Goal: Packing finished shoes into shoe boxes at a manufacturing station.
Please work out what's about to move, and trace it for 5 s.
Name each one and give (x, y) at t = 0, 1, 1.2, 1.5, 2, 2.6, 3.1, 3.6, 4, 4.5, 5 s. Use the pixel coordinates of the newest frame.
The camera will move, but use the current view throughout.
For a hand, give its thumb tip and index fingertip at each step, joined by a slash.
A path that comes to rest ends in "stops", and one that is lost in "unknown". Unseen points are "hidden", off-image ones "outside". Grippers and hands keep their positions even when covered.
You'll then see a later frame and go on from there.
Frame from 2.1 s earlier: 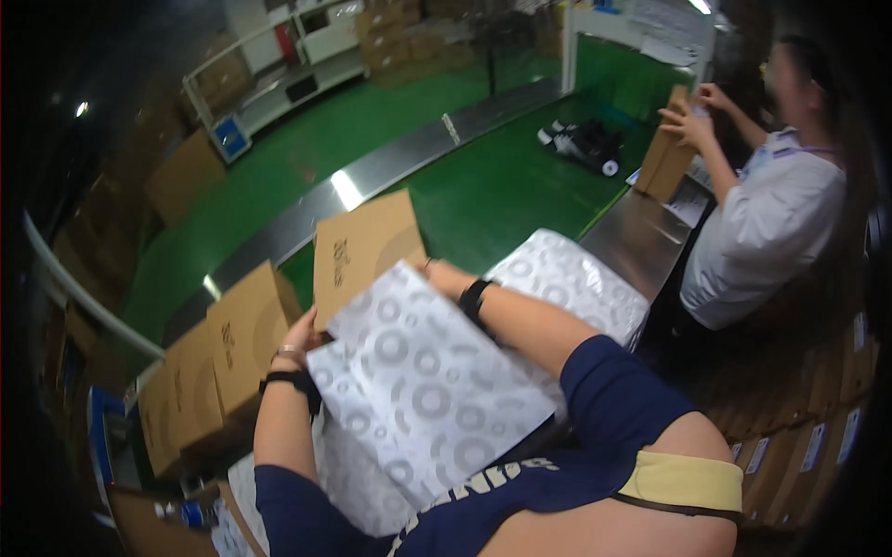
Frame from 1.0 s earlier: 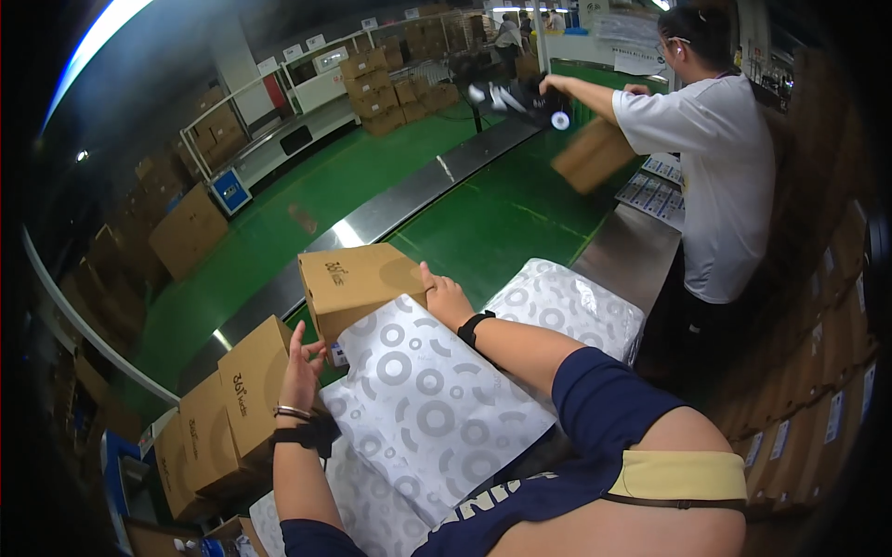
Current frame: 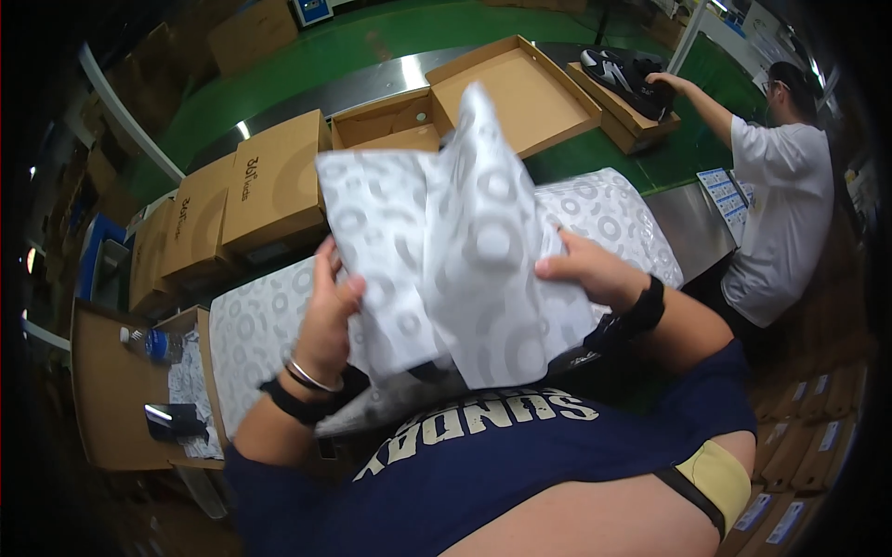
brown 361 kids shoe box: (397, 132) (397, 132) (397, 132) (380, 151) (383, 163) (376, 167) (326, 149) stops
brown 361 kids shoe box: (620, 111) (620, 111) (620, 111) (620, 111) (620, 111) (600, 107) (427, 134) stops
shoes wrapped in patterned tissue: (449, 258) (389, 154) (389, 148) (384, 154) hidden hidden hidden hidden hidden hidden hidden
black sneaker with round tag: (623, 84) (623, 84) (623, 84) (623, 84) (623, 84) (623, 84) (623, 84) (446, 120) (434, 111) (317, 238) (404, 304)
black and silver sneaker: (631, 62) (631, 62) (631, 62) (631, 62) (631, 62) (631, 62) (631, 62) (494, 104) (468, 101) stops
left hand: (356, 273)/(349, 231) (353, 157)/(354, 162) (365, 140)/(372, 159) (345, 181)/(314, 164) (306, 193)/(301, 187) (324, 247)/(318, 200) (416, 98)/(401, 82) (442, 62)/(437, 64) (418, 86)/(411, 79) (297, 285)/(314, 232) (260, 398)/(232, 397)
right hand: (538, 264)/(516, 227) (413, 170)/(410, 154) (408, 196)/(394, 175) (492, 205)/(505, 199) (470, 154)/(472, 138) (605, 117)/(632, 136) (499, 76)/(495, 52) (488, 60)/(487, 63) (467, 99)/(452, 74) (307, 177)/(300, 112) (405, 227)/(398, 214)

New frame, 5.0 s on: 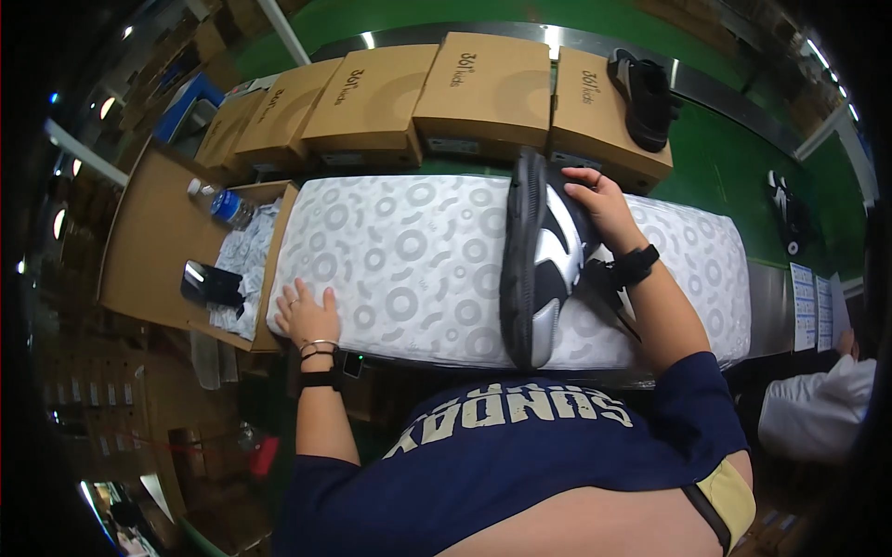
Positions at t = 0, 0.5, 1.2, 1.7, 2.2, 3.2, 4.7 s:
black sneaker with round tag: (544, 258) (541, 277) hidden hidden hidden hidden hidden
black and silver sneaker: (643, 97) (643, 97) (643, 97) (686, 141) (667, 239) (646, 282) hidden
patterned tissue paper sheet: (474, 272) (460, 256) (567, 265) (574, 255) (593, 256) (576, 276) (624, 273)
left hand: (327, 293)/(295, 281) (405, 241)/(403, 194) (607, 285)/(627, 249) (617, 304)/(641, 256) (615, 382)/(623, 357) (553, 266)/(560, 231) (597, 228)/(604, 158)
right hand: (568, 187)/(562, 172) (517, 156)/(528, 125) (640, 153)/(674, 128) (713, 154)/(712, 129) (658, 312)/(680, 288) (716, 325)/(722, 317) (671, 162)/(664, 164)

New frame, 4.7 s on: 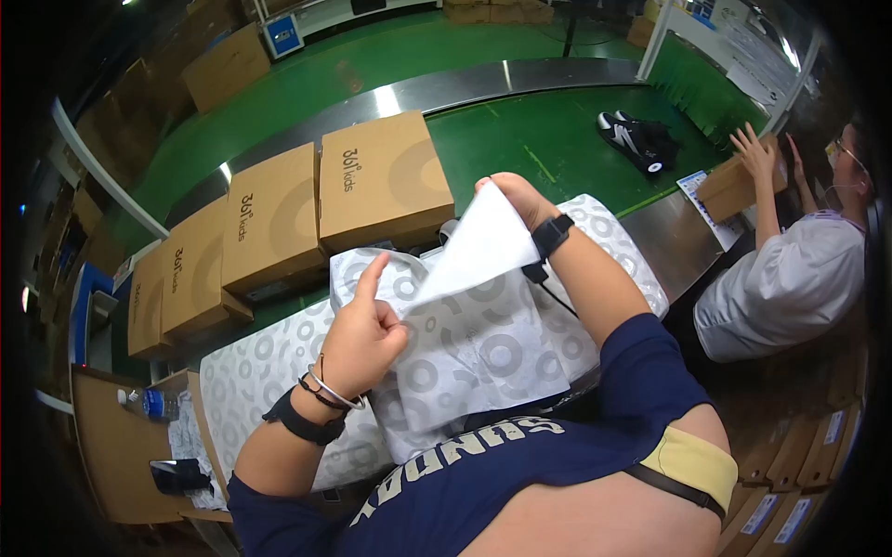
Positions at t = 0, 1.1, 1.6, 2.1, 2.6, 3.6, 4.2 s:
brown 361 kids shoe box: (385, 178) (395, 162) (377, 188) stops
patterned tissue paper sheet: (467, 334) (454, 309) (454, 309) (390, 193) (379, 179) (379, 179) hidden
left hand: (394, 332)/(373, 260) (295, 176)/(320, 170) (347, 309)/(326, 299) (337, 221)/(326, 191) (287, 275)/(288, 253) (146, 324)/(152, 316) (325, 235)/(315, 217)
right hand: (470, 195)/(464, 201) (453, 171)/(473, 138) (530, 272)/(525, 254) (451, 202)/(443, 203) (422, 271)/(409, 242) (482, 264)/(484, 251) (445, 199)/(452, 175)

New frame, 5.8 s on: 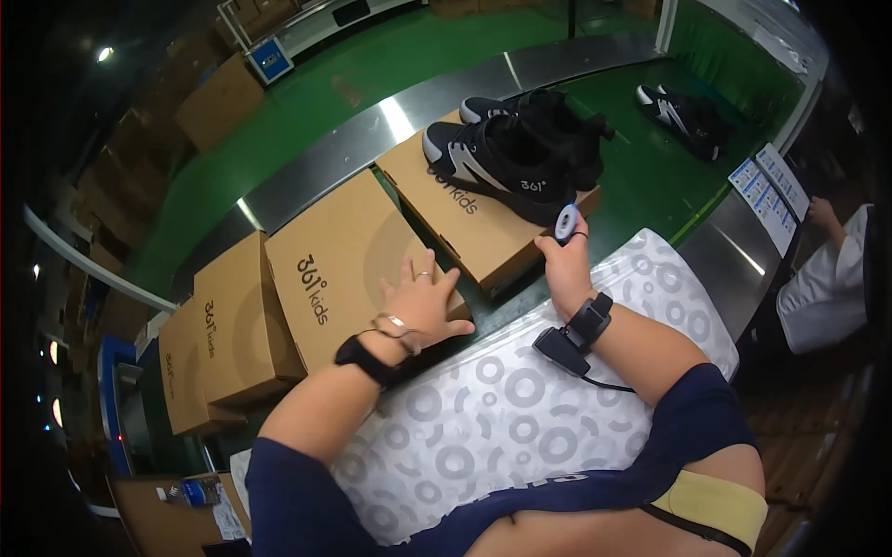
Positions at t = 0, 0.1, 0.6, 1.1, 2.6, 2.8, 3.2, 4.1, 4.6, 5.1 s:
brown 361 kids shoe box: (244, 320) (244, 320) (244, 320) (244, 320) (244, 320) (244, 320) (244, 320) (173, 387) (179, 376) (163, 431)
brown 361 kids shoe box: (360, 272) (344, 281) (245, 320) (218, 343) (198, 369) (200, 364) (215, 345) (202, 378) stops
brown 361 kids shoe box: (481, 212) (474, 212) (486, 215) (465, 229) (376, 281) stops
black sneaker with round tag: (502, 170) (502, 170) (502, 170) (502, 170) (502, 170) (502, 170) (502, 170) (502, 170) (502, 170) (395, 238)
black and silver sneaker: (544, 128) (544, 128) (544, 128) (519, 163) (445, 220) (436, 226) (414, 257) stops
left hand: (439, 309)/(421, 269) (443, 315)/(422, 270) (265, 376)/(251, 349) (353, 249)/(333, 229) (188, 415)/(204, 423) (196, 404)/(210, 405) (233, 355)/(240, 364) (170, 423)/(182, 435) (182, 419)/(193, 424) (191, 384)/(183, 378)
right hand: (538, 236)/(567, 209) (546, 233)/(575, 208) (593, 171)/(598, 165) (551, 124)/(546, 117) (483, 182)/(471, 149) (481, 182)/(468, 148) (508, 186)/(495, 146) (531, 447)/(524, 378) (507, 452)/(506, 386) (401, 278)/(395, 225)

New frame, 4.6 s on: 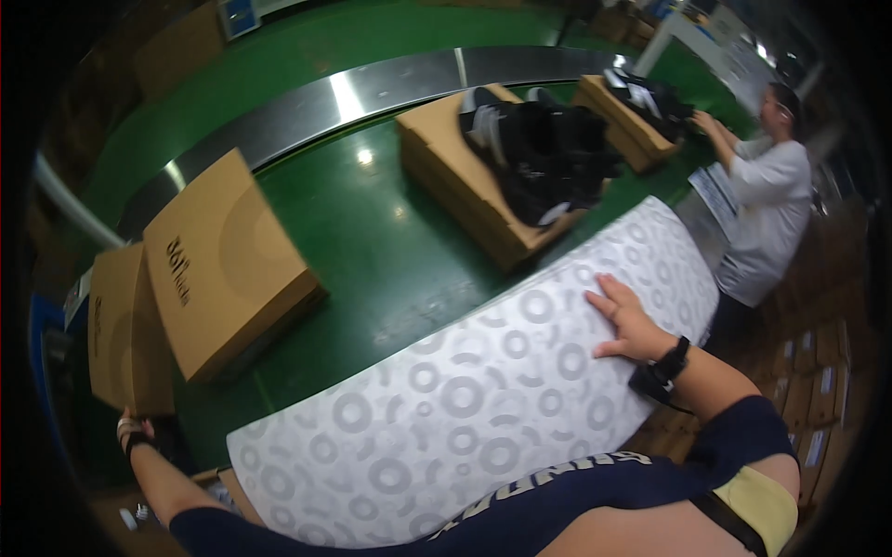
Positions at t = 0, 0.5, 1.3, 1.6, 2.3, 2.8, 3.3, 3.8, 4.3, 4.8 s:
brown 361 kids shoe box: (125, 330) (145, 449) stops
black sneaker with round tag: (513, 156) (497, 153) (537, 338) (531, 341) (540, 364) (560, 365) (602, 419) hidden hidden hidden
black and silver sneaker: (574, 143) (574, 143) (574, 143) (574, 143) (574, 143) (574, 143) (574, 143) (574, 143) (643, 181) (641, 339)
patterned tissue paper sheet: (488, 397) (488, 397) (488, 397) (488, 397) (488, 397) (488, 397) (412, 406) (501, 332) (505, 338) (485, 372)
left hand: (126, 391)/(139, 397) (180, 314)/(163, 308) (369, 499)/(339, 487) (359, 525)/(306, 536) (330, 374)/(307, 379) (338, 537)/(302, 541) (469, 539)/(412, 514) (598, 391)/(588, 346) (597, 391)/(588, 348) (591, 387)/(578, 337)
right hand: (594, 356)/(588, 295) (544, 178)/(549, 133) (558, 276)/(539, 261) (552, 282)/(533, 266) (557, 297)/(541, 273) (562, 287)/(548, 266) (614, 385)/(537, 267) (630, 255)/(640, 206) (686, 189)/(669, 161) (695, 291)/(691, 281)

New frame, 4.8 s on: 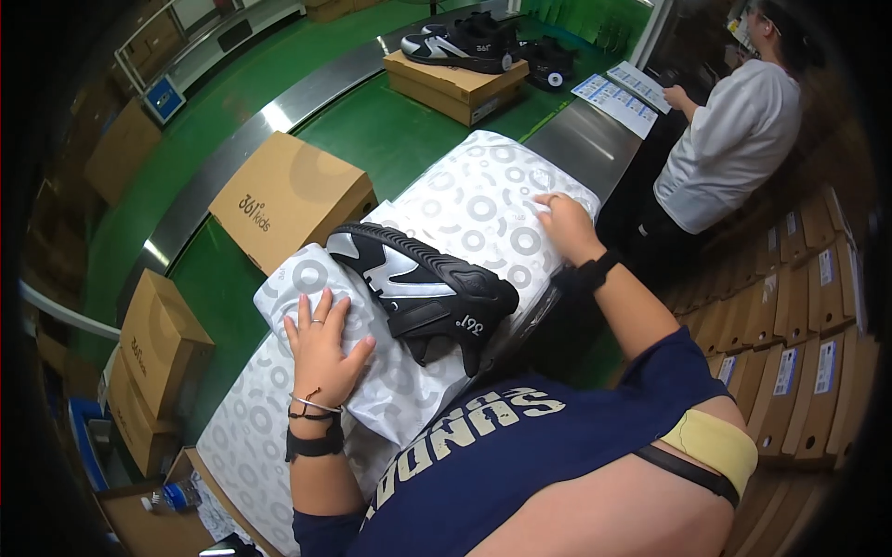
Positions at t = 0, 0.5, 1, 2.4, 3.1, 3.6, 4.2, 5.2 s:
brown 361 kids shoe box: (290, 199) (290, 199) (290, 199) (297, 171) (292, 184) (276, 226) stops
patterned tissue paper sheet: (383, 348) (385, 349) (384, 331) (385, 300) (385, 300) (380, 305) (278, 225) (278, 225)
left hand: (370, 345)/(345, 304) (365, 341)/(340, 301) (283, 290)/(275, 270) (231, 223)/(269, 231) (251, 243)/(271, 250) (374, 387)/(336, 348) (224, 280)/(228, 276) (229, 515)/(231, 519)
right hand: (543, 212)/(537, 202) (547, 193)/(542, 192) (452, 288)/(440, 284) (362, 186)/(363, 147) (365, 148)/(387, 146) (466, 320)/(435, 270) (329, 274)/(316, 249) (399, 265)/(383, 245)

